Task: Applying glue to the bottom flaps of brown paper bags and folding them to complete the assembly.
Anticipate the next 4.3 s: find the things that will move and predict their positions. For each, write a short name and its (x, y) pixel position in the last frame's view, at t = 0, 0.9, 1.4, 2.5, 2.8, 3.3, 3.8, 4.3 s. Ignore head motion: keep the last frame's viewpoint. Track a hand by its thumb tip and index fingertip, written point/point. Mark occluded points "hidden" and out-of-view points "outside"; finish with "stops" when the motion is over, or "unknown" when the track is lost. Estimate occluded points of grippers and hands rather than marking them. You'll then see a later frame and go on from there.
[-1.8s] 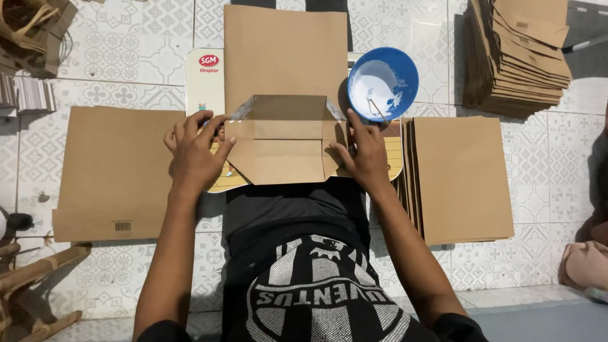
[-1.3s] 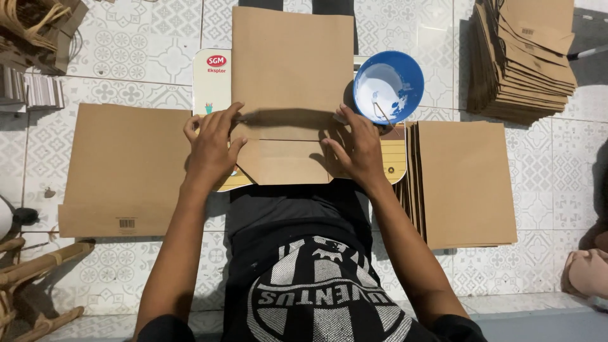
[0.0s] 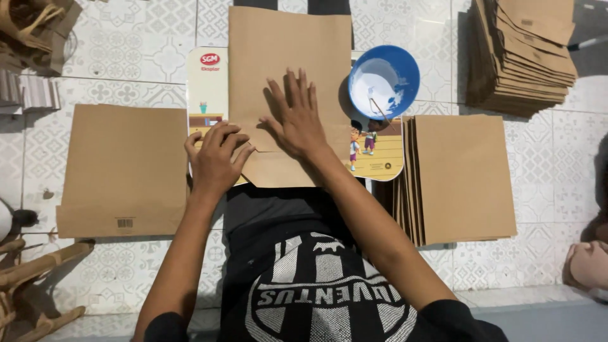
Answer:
left hand: (254, 148)/(246, 139) (288, 111)/(285, 106) (280, 106)/(271, 97) (294, 139)/(300, 126) (302, 148)/(306, 132) (299, 145)/(305, 123) (284, 154)/(287, 140) (265, 161)/(261, 145)
right hand: (259, 118)/(269, 80) (294, 115)/(302, 82) (297, 117)/(303, 83) (307, 119)/(305, 102) (293, 126)/(285, 112) (279, 147)/(275, 126) (323, 152)/(332, 133) (380, 141)/(388, 126)

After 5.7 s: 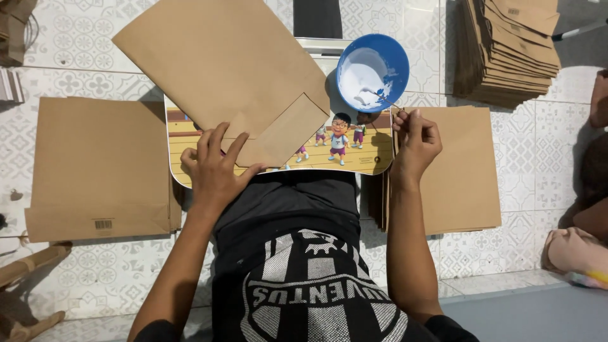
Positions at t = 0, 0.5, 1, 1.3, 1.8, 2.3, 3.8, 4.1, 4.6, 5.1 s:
brown paper bag: (233, 76) (228, 81) (229, 87) (229, 88) (227, 87) stops
thin glue applicator stick: (390, 103) (381, 109) (316, 144) (312, 143) (319, 136) (299, 155) (323, 140) (325, 137) (296, 162) (289, 170)
right hand: (418, 111)/(410, 119) (410, 118)/(402, 128) (333, 149)/(334, 155) (321, 146)/(321, 144) (329, 143)/(327, 140) (308, 165)/(307, 163) (334, 151)/(331, 149) (335, 145)/(331, 143) (309, 168)/(306, 167) (300, 178)/(297, 177)

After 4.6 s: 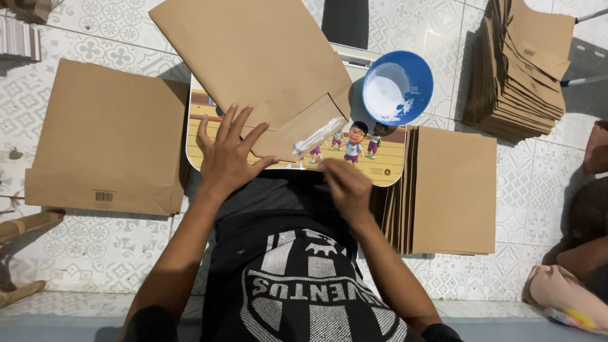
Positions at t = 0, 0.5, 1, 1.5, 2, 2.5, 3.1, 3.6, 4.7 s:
thin glue applicator stick: (310, 158) (301, 165) (311, 163) (323, 156) (356, 123) (355, 125) (334, 139) (335, 139) (357, 121)
left hand: (281, 156)/(267, 125) (280, 156)/(267, 125) (279, 157)/(268, 126) (284, 164)/(282, 132) (283, 157)/(285, 142) (283, 155)/(282, 149) stops
right hand: (321, 166)/(320, 164) (312, 175)/(310, 173) (324, 172)/(321, 170) (331, 161)/(334, 159) (366, 130)/(366, 133) (362, 132)/(363, 135) (341, 145)/(343, 149) (343, 145)/(346, 150) (367, 129)/(368, 131)

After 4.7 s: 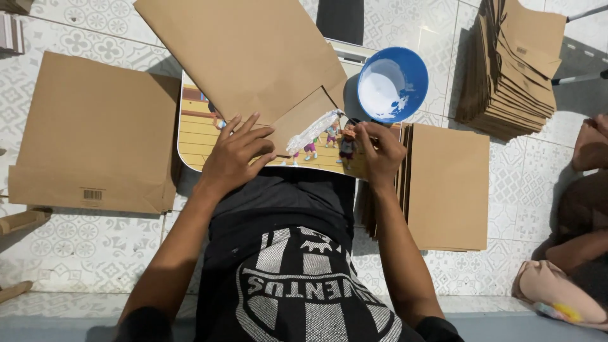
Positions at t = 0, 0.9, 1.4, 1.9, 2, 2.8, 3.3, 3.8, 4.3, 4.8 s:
brown paper bag: (245, 65) (229, 64) (225, 70) (225, 71) (225, 71) (228, 70) stops
thin glue applicator stick: (350, 118) (306, 150) (293, 158) (310, 146) (310, 146) (303, 142) (304, 145) (306, 148) (304, 140) (299, 137)
left hand: (275, 156)/(271, 148) (275, 152)/(267, 134) (277, 152)/(265, 136) (277, 152)/(266, 134) (277, 152)/(266, 134) (277, 151)/(266, 135) (277, 151)/(266, 134) (276, 152)/(265, 134) (267, 148)/(268, 134) (265, 147)/(268, 134)
right hand: (360, 126)/(361, 128) (326, 153)/(327, 151) (301, 165)/(306, 167) (324, 152)/(327, 160) (323, 151)/(326, 160) (316, 150)/(314, 148) (322, 154)/(320, 152) (322, 155)/(322, 154) (319, 146)/(318, 146) (312, 142)/(311, 140)

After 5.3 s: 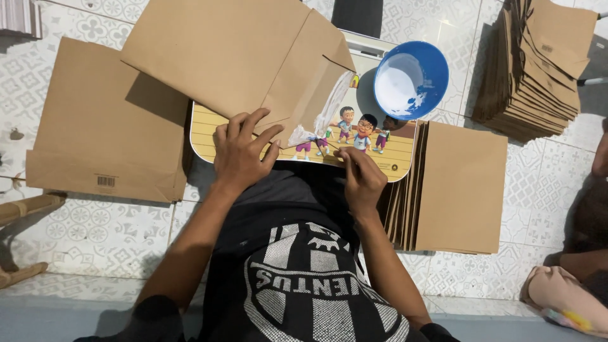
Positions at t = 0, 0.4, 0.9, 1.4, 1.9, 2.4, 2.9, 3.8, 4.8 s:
brown paper bag: (243, 59) (244, 59) (243, 59) (242, 60) (247, 60) (251, 58) (259, 63) (281, 67) (273, 72)
thin glue applicator stick: (326, 143) (319, 149) (297, 153) (311, 138) (314, 133) (422, 109) (424, 106) (426, 109) (331, 155)
left hand: (277, 140)/(281, 128) (278, 140)/(281, 129) (277, 140)/(281, 128) (277, 139)/(281, 128) (288, 121)/(281, 105) (294, 105)/(301, 79) (272, 110)/(297, 99) (263, 113)/(300, 101) (282, 115)/(294, 114)
right hand: (343, 151)/(340, 149) (329, 156)/(328, 154) (307, 155)/(306, 154) (326, 146)/(325, 143) (326, 140)/(324, 139) (439, 123)/(436, 124) (441, 111)/(440, 111) (448, 118)/(446, 118) (343, 159)/(342, 159)

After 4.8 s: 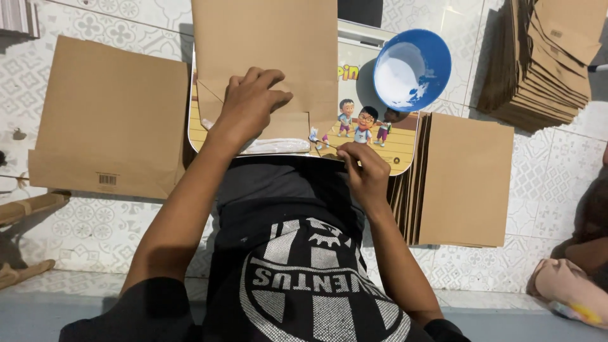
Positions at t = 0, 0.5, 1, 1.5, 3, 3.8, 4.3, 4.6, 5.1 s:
thin glue applicator stick: (326, 144) (331, 144) (337, 133) (333, 134) (334, 137) (336, 139) (340, 131) (330, 147) (328, 151)
right hand: (339, 148)/(337, 148) (340, 150)/(339, 150) (352, 142)/(347, 142) (353, 148)/(343, 137) (349, 151)/(346, 140) (351, 150)/(347, 141) (356, 144)/(352, 135) (343, 155)/(340, 151) (340, 159)/(337, 155)

